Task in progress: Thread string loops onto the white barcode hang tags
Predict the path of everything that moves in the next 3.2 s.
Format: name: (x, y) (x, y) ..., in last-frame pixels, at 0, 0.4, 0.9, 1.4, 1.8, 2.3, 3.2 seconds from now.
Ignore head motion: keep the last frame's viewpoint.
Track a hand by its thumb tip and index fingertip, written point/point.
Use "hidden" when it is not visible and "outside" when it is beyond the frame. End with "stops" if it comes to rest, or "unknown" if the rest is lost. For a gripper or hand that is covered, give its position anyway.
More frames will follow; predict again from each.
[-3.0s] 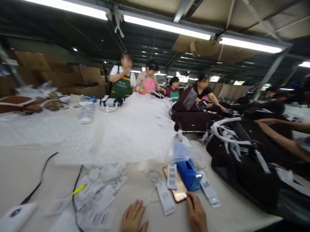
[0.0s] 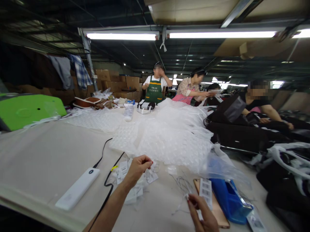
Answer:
white barcode hang tag with string loop: (196, 209) (164, 191) (180, 197) (180, 213) (174, 206) (173, 214) (172, 213)
left hand: (152, 162)/(152, 165) (165, 169)/(167, 170) (151, 198)/(153, 186) (179, 201)/(183, 207) (174, 196)/(172, 197) (171, 203)/(178, 194) (183, 190)/(184, 197)
right hand: (190, 204)/(188, 197) (164, 174)/(162, 177) (183, 174)/(181, 177) (180, 188)/(177, 190) (179, 192)/(176, 193) (182, 196)/(179, 198) (183, 204)/(180, 206)

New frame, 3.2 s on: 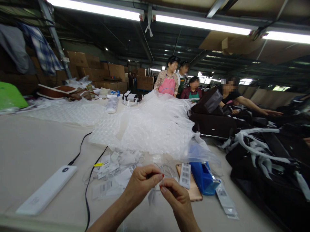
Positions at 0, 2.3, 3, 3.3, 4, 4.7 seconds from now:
white barcode hang tag with string loop: (152, 197) (146, 209) (149, 210) (143, 223) (145, 224) (146, 231)
left hand: (162, 175)/(162, 181) (164, 170)/(162, 175) (171, 179)/(168, 183) (168, 180)/(164, 184) (168, 178)/(164, 183) (168, 172)/(165, 177)
right hand: (162, 187)/(160, 190) (155, 221)/(146, 206) (146, 231)/(147, 191) (140, 230)/(142, 198) (143, 219)/(140, 199) (144, 214)/(141, 216)

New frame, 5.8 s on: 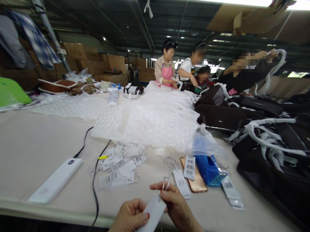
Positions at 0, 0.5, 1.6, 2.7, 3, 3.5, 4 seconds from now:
white barcode hang tag with string loop: (153, 213) (122, 169) stops
white barcode hang tag: (182, 184) (182, 184) (182, 184) hidden hidden hidden (200, 186)
left hand: (149, 213)/(144, 215) (122, 168)/(118, 164) (151, 199)/(150, 189) (179, 156)/(175, 155) (179, 154)/(176, 153) unknown
right hand: (161, 193)/(156, 187) (170, 195)/(170, 189) (181, 188)/(186, 179) unknown

